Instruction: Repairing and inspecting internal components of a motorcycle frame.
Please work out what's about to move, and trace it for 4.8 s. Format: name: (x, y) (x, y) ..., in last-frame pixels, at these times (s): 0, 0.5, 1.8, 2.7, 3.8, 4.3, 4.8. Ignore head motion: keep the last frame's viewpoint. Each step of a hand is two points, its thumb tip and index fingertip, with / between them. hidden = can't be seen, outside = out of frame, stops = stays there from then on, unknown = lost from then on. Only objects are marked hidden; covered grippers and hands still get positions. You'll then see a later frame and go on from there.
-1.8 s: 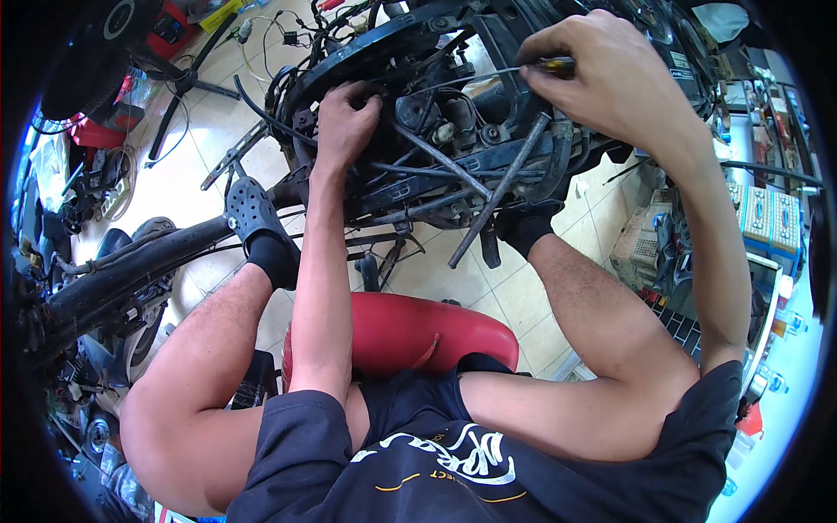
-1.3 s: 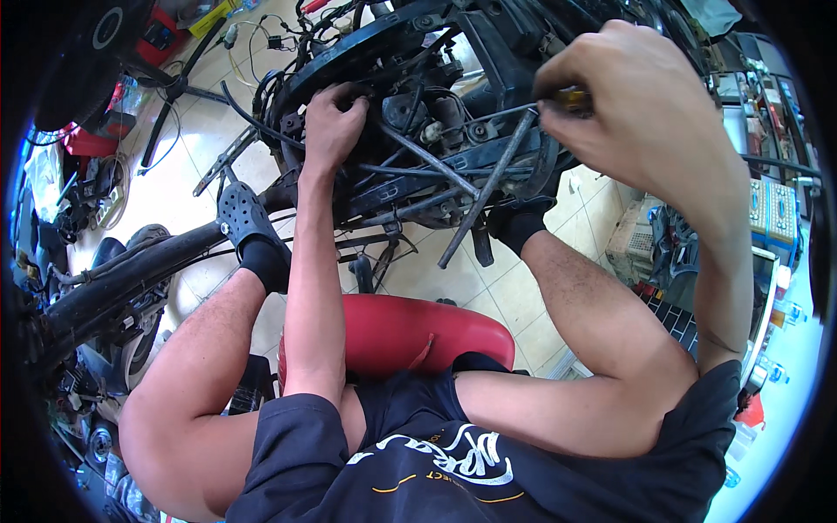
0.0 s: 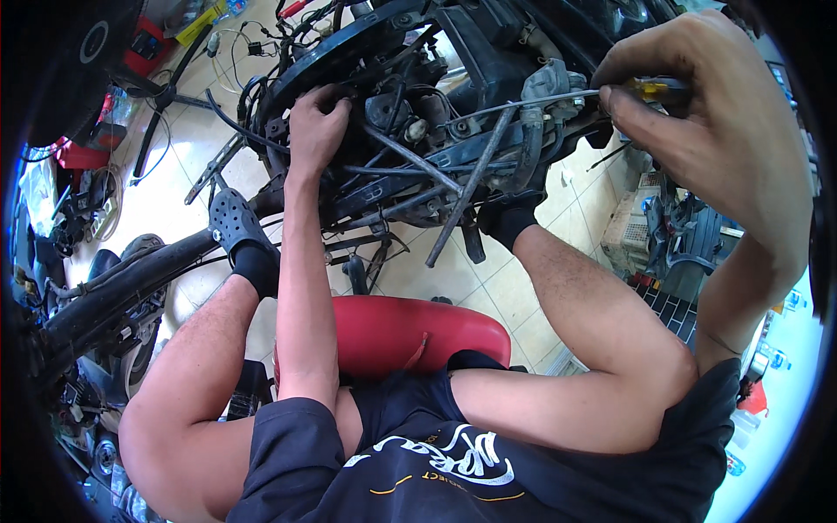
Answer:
yellow-handled screwdriver: (591, 93) (606, 97) (534, 75) hidden hidden hidden hidden
metal T-handle socket wrench: (464, 194) (464, 194) (464, 194) (284, 149) (125, 307) (130, 315) (274, 151)
left hand: (346, 101)/(349, 92) (344, 101)/(346, 93) (383, 84)/(371, 86) (305, 133)/(310, 167) (100, 208)/(145, 254) (108, 189)/(156, 247) (240, 89)/(317, 58)
right hand: (635, 104)/(628, 78) (650, 122)/(648, 102) (543, 76)/(540, 59) (489, 122)/(475, 105) (454, 122)/(445, 114) (445, 128)/(437, 107) (394, 268)/(388, 190)

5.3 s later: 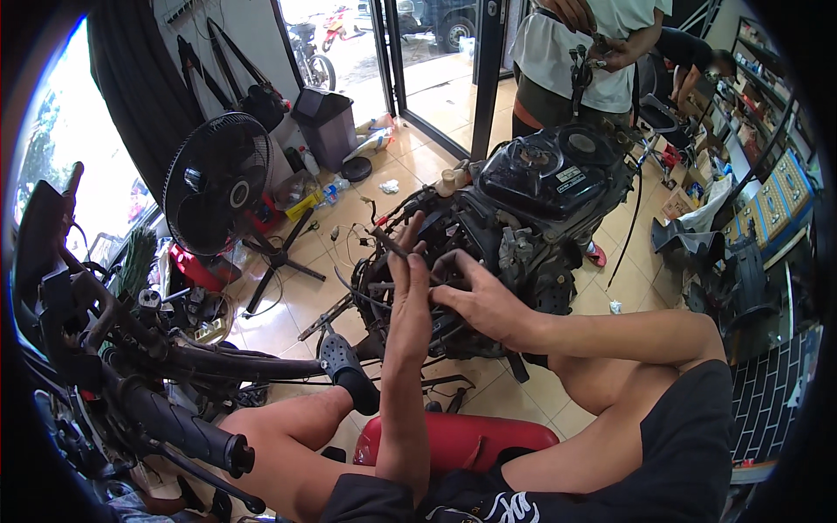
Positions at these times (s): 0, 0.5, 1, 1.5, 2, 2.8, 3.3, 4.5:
metal T-handle socket wrench: (426, 272) (475, 242) (489, 225) (492, 230) (461, 211) (496, 210) (466, 233) (423, 272)
left hand: (407, 254)/(414, 225) (440, 281)/(420, 238) (460, 273)/(446, 255) (387, 276)/(384, 266) (392, 266)/(393, 259) (414, 286)/(413, 281) (400, 309)/(403, 299) (376, 306)/(368, 305)
right hand: (429, 292)/(428, 276) (473, 229)/(476, 247) (471, 225)/(479, 224) (475, 240)/(490, 240) (470, 205)/(494, 216) (481, 227)/(498, 214) (454, 247)/(471, 241) (431, 281)/(443, 273)

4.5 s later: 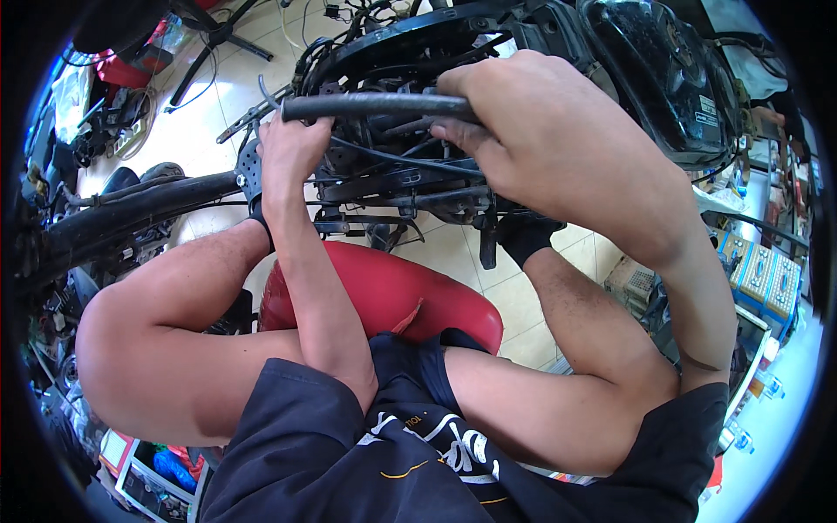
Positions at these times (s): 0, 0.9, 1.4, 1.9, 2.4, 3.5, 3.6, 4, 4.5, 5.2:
metal T-handle socket wrench: (451, 109) (452, 110) (426, 102) (395, 88) (411, 95) (434, 117) (435, 116) (438, 99) (472, 94) (450, 96)
left hand: (325, 113)/(313, 108) (444, 134)/(440, 116) (439, 127)/(446, 119) (192, 45)/(242, 62) (245, 72)/(278, 115) (314, 179)/(385, 179) (316, 180)/(384, 180) (313, 137)/(376, 158) (367, 147)/(412, 176) (355, 157)/(402, 184)
right hand: (450, 122)/(473, 113) (466, 131)/(475, 124) (442, 120)/(455, 112) (423, 113)/(440, 103) (412, 111)/(443, 94) (429, 118)/(449, 92) (431, 117)/(451, 91) (441, 102)/(450, 34) (513, 11)/(489, 23) (490, 2)/(463, 26)

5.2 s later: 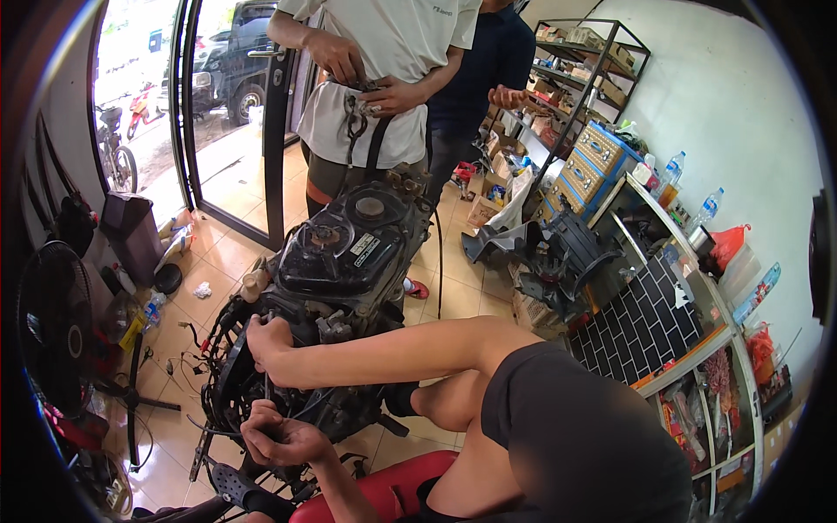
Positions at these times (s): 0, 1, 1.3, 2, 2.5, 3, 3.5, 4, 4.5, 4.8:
metal T-handle socket wrench: (268, 382) (275, 361) (279, 357) (274, 354) (277, 363) (267, 359) (280, 345) (253, 361) (242, 362) (251, 351)
left hand: (247, 429)/(272, 429) (348, 396)/(347, 390) (375, 378)/(361, 382) (391, 349)/(367, 346) (391, 335)/(367, 321) (375, 340)/(353, 317) (344, 425)/(332, 386) (321, 342)/(306, 337) (286, 319)/(277, 321) (275, 311)/(271, 307)
right hand: (251, 314)/(252, 337) (225, 326)/(240, 339) (218, 335)/(240, 346) (205, 367)/(221, 363) (234, 400)/(236, 371) (210, 377)/(213, 362) (207, 392)/(204, 363) (187, 401)/(208, 395) (205, 422)/(230, 420) (234, 438)/(213, 411)

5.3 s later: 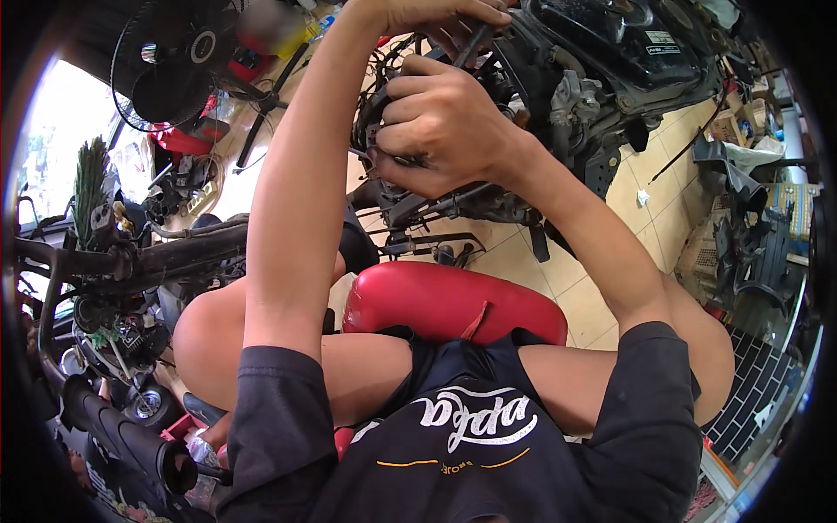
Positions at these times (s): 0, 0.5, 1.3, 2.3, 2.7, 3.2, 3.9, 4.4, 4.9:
metal T-handle socket wrench: (463, 59) (448, 52) (450, 74) (434, 86) (435, 81) (434, 89) (455, 61) (493, 91) (436, 28)
left hand: (511, 16)/(503, 19) outside/(454, 15) (405, 8)/(418, 14) (374, 59)/(382, 72) (376, 73)/(379, 84) (397, 109)/(399, 137) (431, 93)/(426, 103) (479, 108)/(479, 108) (423, 2)/(450, 17)
right hand: (386, 163)/(405, 149) (443, 156)/(465, 146) (455, 88)/(467, 65) (456, 106)/(476, 94) (462, 92)/(472, 72) (454, 81)/(430, 52) (478, 72)/(486, 26) (480, 71)/outside (445, 87)/(455, 19)

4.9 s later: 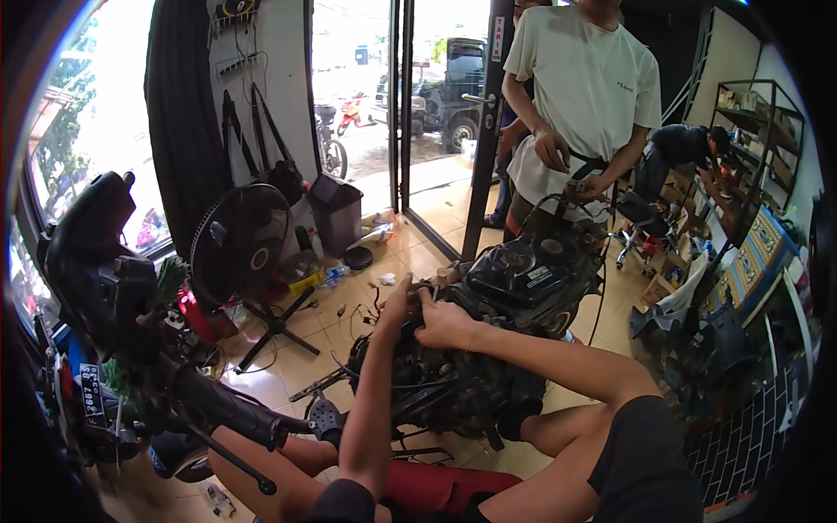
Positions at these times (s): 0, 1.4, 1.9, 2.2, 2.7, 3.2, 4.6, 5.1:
metal T-handle socket wrench: (416, 298) (435, 330) (411, 310) (408, 309) (401, 334) (402, 341) (422, 354) (434, 358)
left hand: (410, 281)/(423, 291) (397, 282)/(396, 289) (390, 282)/(387, 291) (383, 285)/(384, 292) (370, 330)/(368, 333) (380, 349)/(378, 353) (407, 351)/(427, 363) (428, 364)/(436, 362)
right hand: (420, 333)/(426, 292) (444, 355)/(443, 335) (415, 316)/(428, 317) (414, 320)/(419, 308) (418, 338)/(418, 327) (418, 345)/(414, 327) (419, 325)/(462, 307) (424, 336)/(442, 290)

